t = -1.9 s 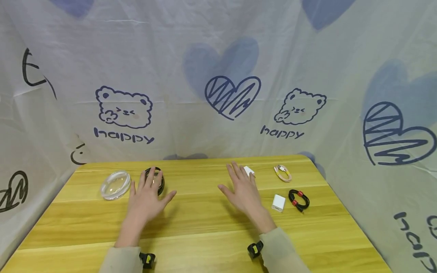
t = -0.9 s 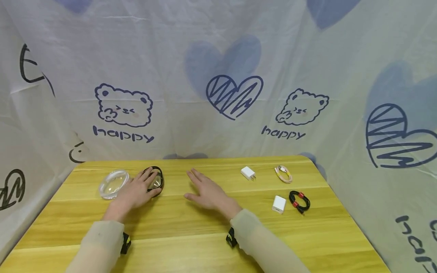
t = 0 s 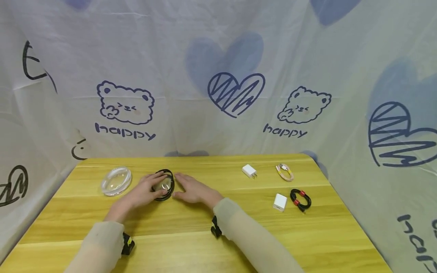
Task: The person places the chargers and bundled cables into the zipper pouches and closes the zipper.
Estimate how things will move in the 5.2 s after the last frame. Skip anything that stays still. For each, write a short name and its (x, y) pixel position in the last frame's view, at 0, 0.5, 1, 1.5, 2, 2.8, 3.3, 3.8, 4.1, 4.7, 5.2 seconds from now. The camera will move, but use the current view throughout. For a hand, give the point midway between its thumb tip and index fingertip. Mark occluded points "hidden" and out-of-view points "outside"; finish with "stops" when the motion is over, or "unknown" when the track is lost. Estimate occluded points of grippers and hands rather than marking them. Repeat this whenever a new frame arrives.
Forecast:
black-rimmed clear zipper pouch: (163, 185) (173, 189) (190, 198) (200, 205) stops
left hand: (169, 180) (177, 184) (191, 193) (205, 201) (208, 200) (205, 193) stops
right hand: (175, 180) (179, 182) (194, 191) (207, 198) stops

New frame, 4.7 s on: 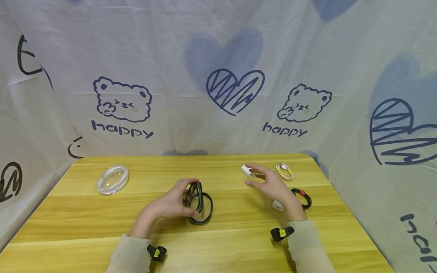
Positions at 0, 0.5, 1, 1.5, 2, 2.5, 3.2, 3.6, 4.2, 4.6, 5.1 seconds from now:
black coiled cable with red ties: (301, 199) (301, 199) (301, 199) (301, 198) (298, 197) (296, 194) (292, 188) (284, 182) (266, 182) (255, 185) (242, 189)
right hand: (243, 171) (265, 173) (281, 183) (291, 191) (288, 191) (285, 188) (286, 178) (279, 172) (262, 171) (251, 174) (237, 178)

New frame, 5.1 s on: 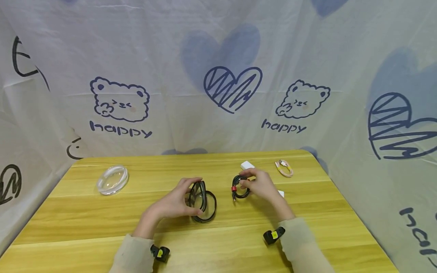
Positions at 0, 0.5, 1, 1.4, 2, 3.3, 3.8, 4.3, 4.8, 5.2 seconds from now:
black coiled cable with red ties: (241, 187) (225, 192) (216, 199) (211, 202) (208, 204) stops
right hand: (237, 176) (222, 181) (214, 187) (211, 192) (209, 200) (210, 200) (227, 185) (253, 182) (268, 188) (271, 192)

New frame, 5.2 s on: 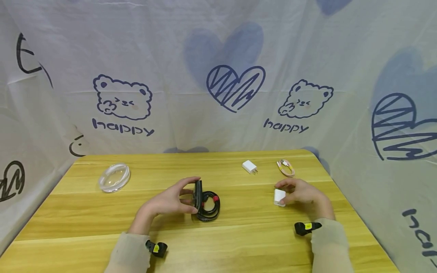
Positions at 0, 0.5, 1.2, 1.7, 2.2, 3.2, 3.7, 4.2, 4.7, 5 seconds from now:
square white charger: (280, 197) (278, 196) (266, 191) (252, 186) (233, 187) (209, 199) stops
right hand: (273, 192) (272, 194) (261, 188) (248, 183) (230, 184) (206, 196) (206, 199) (210, 192) (217, 182) (214, 184)

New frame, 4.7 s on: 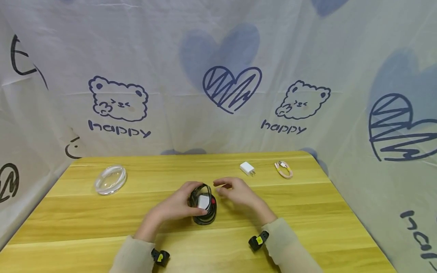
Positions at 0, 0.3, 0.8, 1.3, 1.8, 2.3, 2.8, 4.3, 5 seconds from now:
left hand: (204, 193) (207, 196) (206, 197) (196, 198) (198, 200) (200, 198) (205, 201) (205, 204) (204, 204)
right hand: (214, 184) (211, 186) (209, 191) (209, 192) (209, 192) (210, 191) (213, 195) stops

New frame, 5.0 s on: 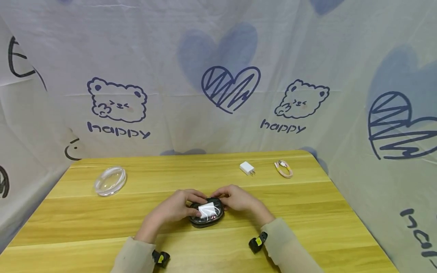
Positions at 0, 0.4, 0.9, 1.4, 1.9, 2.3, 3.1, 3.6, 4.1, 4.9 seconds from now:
right hand: (214, 195) (215, 196) (217, 197) (219, 198) (222, 199) (219, 196) (221, 198) (223, 200) (220, 196) (223, 198)

